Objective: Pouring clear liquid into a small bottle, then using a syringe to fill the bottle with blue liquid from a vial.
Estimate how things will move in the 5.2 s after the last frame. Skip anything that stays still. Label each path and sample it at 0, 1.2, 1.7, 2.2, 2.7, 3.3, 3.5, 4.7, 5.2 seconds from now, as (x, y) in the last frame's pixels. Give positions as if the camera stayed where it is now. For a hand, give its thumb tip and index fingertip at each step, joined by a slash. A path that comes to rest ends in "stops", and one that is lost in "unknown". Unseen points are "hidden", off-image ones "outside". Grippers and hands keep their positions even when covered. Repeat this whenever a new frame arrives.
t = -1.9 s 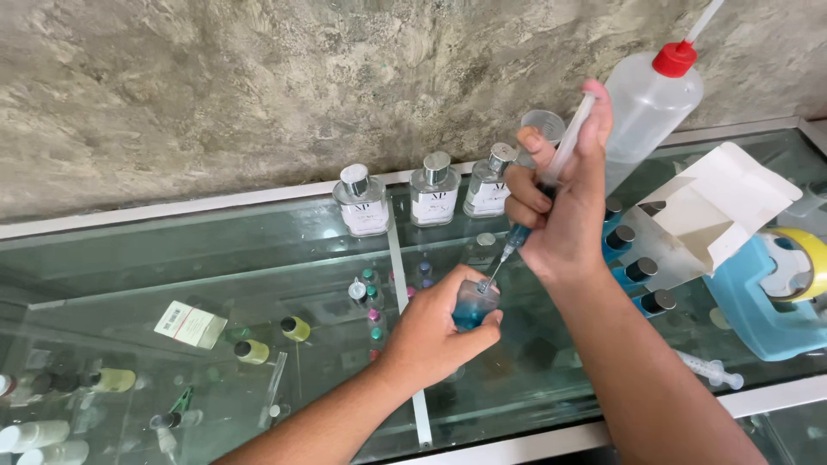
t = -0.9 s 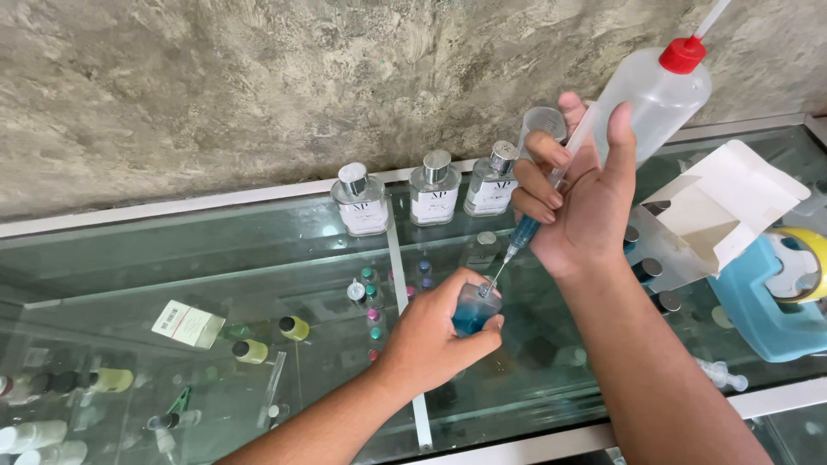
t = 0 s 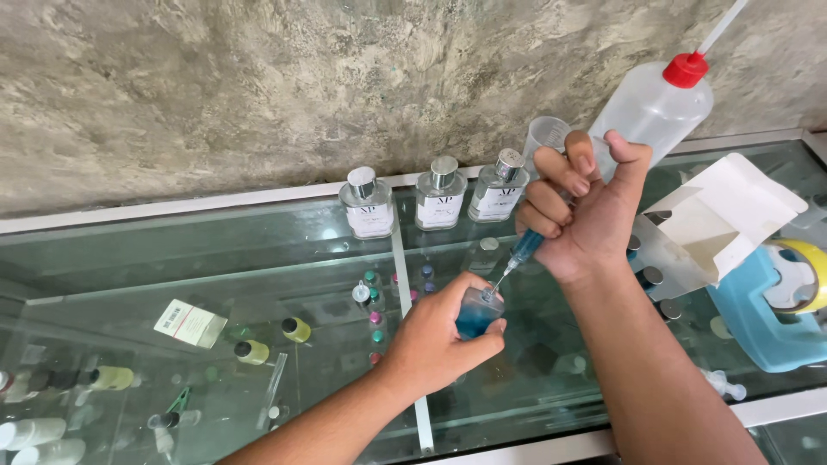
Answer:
clear plastic syringe with needle: (547, 217) (550, 215) (544, 218) (544, 217) (548, 217) (501, 204) (518, 200) (525, 210) (523, 211)
left hand: (500, 332)/(495, 306) (501, 329)/(494, 305) (499, 330)/(493, 306) (499, 329)/(494, 306) (499, 327)/(494, 304) (493, 315)/(485, 295) (497, 322)/(491, 299) (501, 331)/(495, 305) (502, 329)/(495, 304)
right hand: (607, 138)/(589, 176) (587, 155)/(580, 155) (577, 164)/(575, 153) (572, 168)/(576, 153) (576, 171)/(584, 147) (521, 156)/(494, 140) (537, 151)/(531, 151) (552, 144)/(540, 144) (554, 141)/(538, 166)

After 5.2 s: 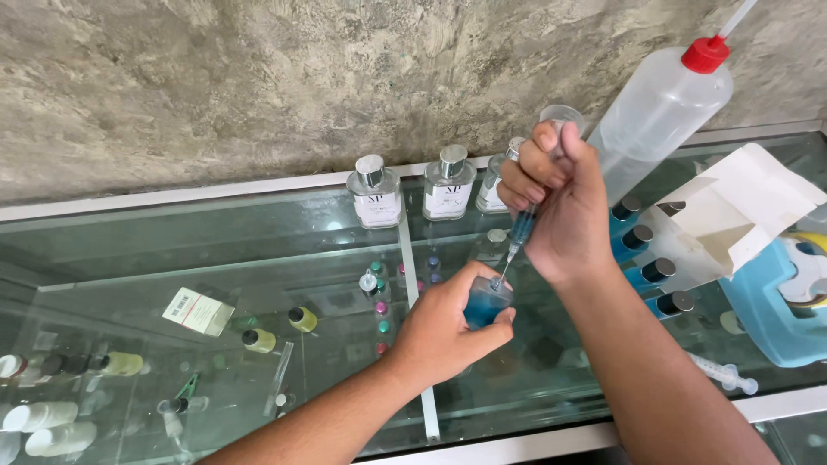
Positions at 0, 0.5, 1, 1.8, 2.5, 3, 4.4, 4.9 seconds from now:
clear plastic syringe with needle: (534, 200) (533, 191) (544, 200) (550, 195) (556, 197) (569, 193) (577, 200) (580, 203)
right hand: (567, 128)/(550, 153) (567, 134)/(520, 123) (576, 128)/(566, 141) (588, 124)/(576, 133) (601, 119)/(586, 130) (624, 110)/(601, 120) (656, 112)/(621, 164) (652, 122)/(625, 142)

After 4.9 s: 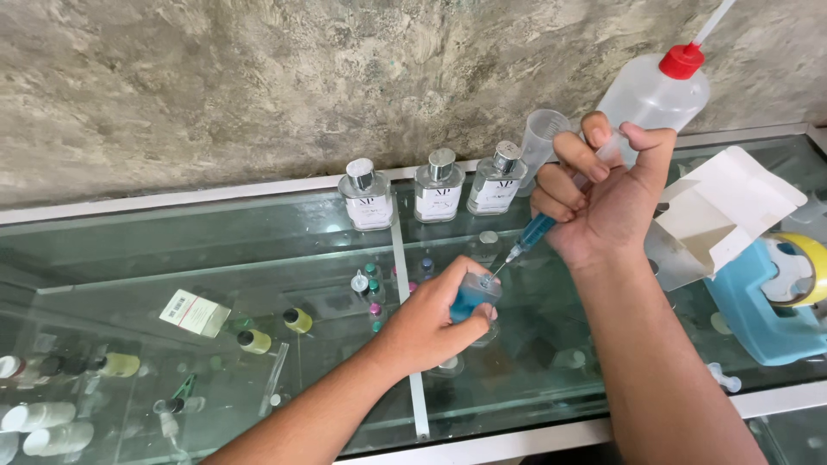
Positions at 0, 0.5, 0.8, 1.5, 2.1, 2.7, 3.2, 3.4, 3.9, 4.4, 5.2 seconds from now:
clear plastic syringe with needle: (563, 204) (576, 208) (575, 214) (679, 250) (662, 313) (513, 344) (523, 338) (528, 341) (563, 330) (540, 341) (637, 365)
left hand: (487, 313)/(494, 290) (495, 300)/(496, 279) (495, 302)/(496, 281) (491, 307)/(494, 282) (494, 314)/(489, 255) (492, 309)/(527, 316) (505, 282)/(536, 304) (533, 288)/(559, 326) (576, 310)/(598, 351) (554, 296)/(580, 335) (526, 410)/(549, 411)
right hand: (630, 126)/(606, 145) (634, 150)/(632, 133) (617, 155)/(631, 121) (807, 214)/(808, 195) (669, 343)/(659, 380) (537, 403)/(562, 400) (535, 393)/(533, 420) (542, 400)/(529, 429) (566, 397)/(555, 431) (562, 426)/(542, 455) (664, 414)/(671, 421)

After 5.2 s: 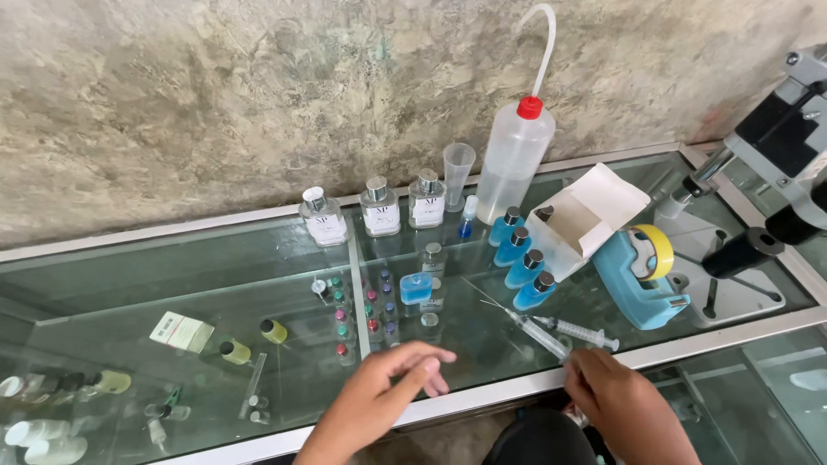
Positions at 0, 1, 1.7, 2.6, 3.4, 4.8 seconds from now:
small glass bottle of blue liquid: (415, 288) (415, 288) (415, 287) (328, 269) (294, 262) (295, 255)
plastic squeeze wash bottle with red cap: (513, 163) (513, 163) (534, 139) (461, 289) (442, 308) (441, 303)
left hand: (433, 361)/(456, 365) (414, 311)/(408, 276) (421, 295)/(417, 285) (329, 274)/(344, 244) (294, 268)/(310, 231) (294, 258)/(312, 225)
right hand: (566, 376)/(573, 382) (548, 190)/(597, 143) (509, 126)/(569, 80) (428, 297)/(441, 223) (401, 323)/(406, 250) (399, 320)/(414, 246)

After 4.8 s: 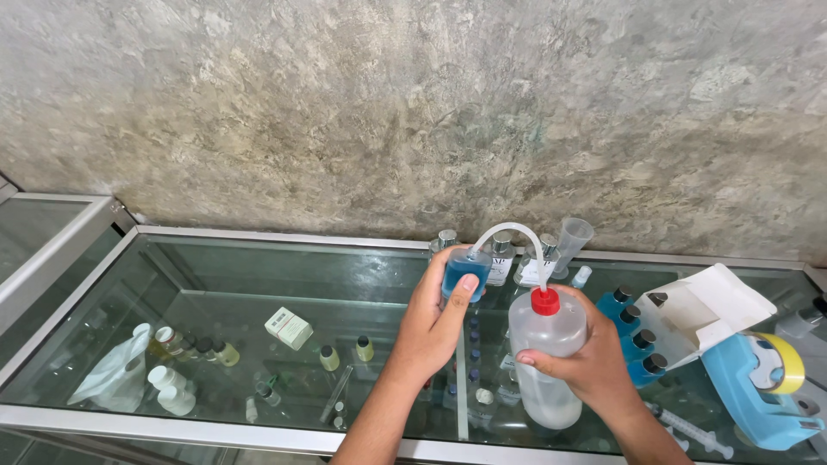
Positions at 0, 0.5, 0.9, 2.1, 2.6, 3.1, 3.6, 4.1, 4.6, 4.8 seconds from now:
small glass bottle of blue liquid: (467, 274) (468, 275) (470, 275) (478, 281) (502, 344) (502, 347) (504, 348) stops
clear plastic syringe with needle: (672, 439) (672, 439) (672, 439) (672, 439) (672, 439) (672, 439) (672, 439) (672, 439) (633, 424) (638, 413)
plastic squeeze wash bottle with red cap: (548, 355) (550, 356) (551, 356) (558, 362) (718, 239) (659, 224) (640, 241) (645, 231) stops
left hand: (470, 276)/(476, 255) (474, 277)/(479, 255) (474, 277)/(480, 255) (483, 285)/(489, 262) (507, 349)/(508, 333) (506, 354)/(507, 342) (509, 357)/(509, 343) stops
right hand: (519, 356)/(538, 295) (522, 356)/(542, 294) (522, 356)/(542, 295) (535, 361)/(555, 301) (743, 205)/(778, 173) (640, 195)/(698, 177) (621, 217)/(675, 200) (665, 374)/(677, 358) (634, 448)/(632, 427) (636, 429)/(640, 404)

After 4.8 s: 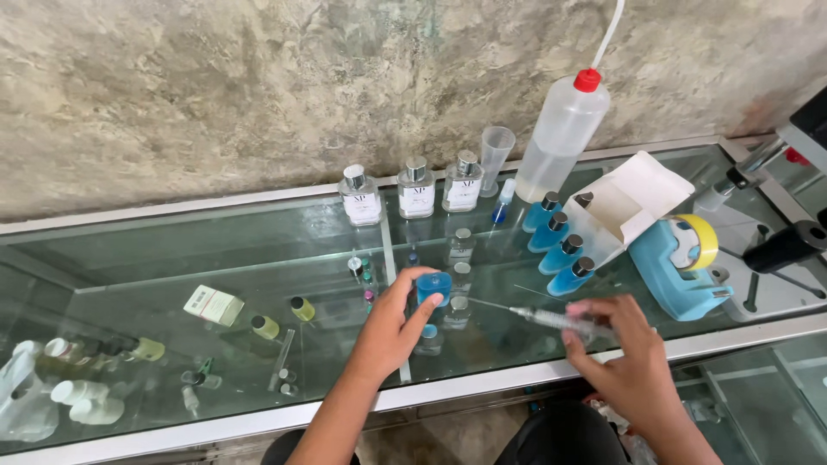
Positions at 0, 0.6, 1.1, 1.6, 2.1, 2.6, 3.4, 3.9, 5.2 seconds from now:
small glass bottle of blue liquid: (433, 288) (452, 261) (456, 256) (455, 255) (457, 259) (457, 257) (457, 259) (457, 258) (460, 265)
clear plastic syringe with needle: (563, 323) (559, 154) (513, 154) (498, 156) (477, 167) (482, 164) (483, 172) (488, 167) (499, 172)
left hand: (437, 297)/(436, 279) (454, 268)/(454, 244) (456, 261)/(460, 237) (456, 262)/(460, 243) (457, 263)/(462, 244) (458, 262)/(462, 242) (459, 263)/(463, 243) (456, 262)/(462, 242) (458, 270)/(464, 249)
right hand: (565, 336)/(567, 311) (628, 113)/(575, 131) (564, 123)/(533, 139) (547, 133)/(524, 139) (507, 139)/(493, 142) (515, 137)/(492, 138) (520, 132)/(496, 139) (529, 131)/(501, 130) (546, 124)/(520, 125)

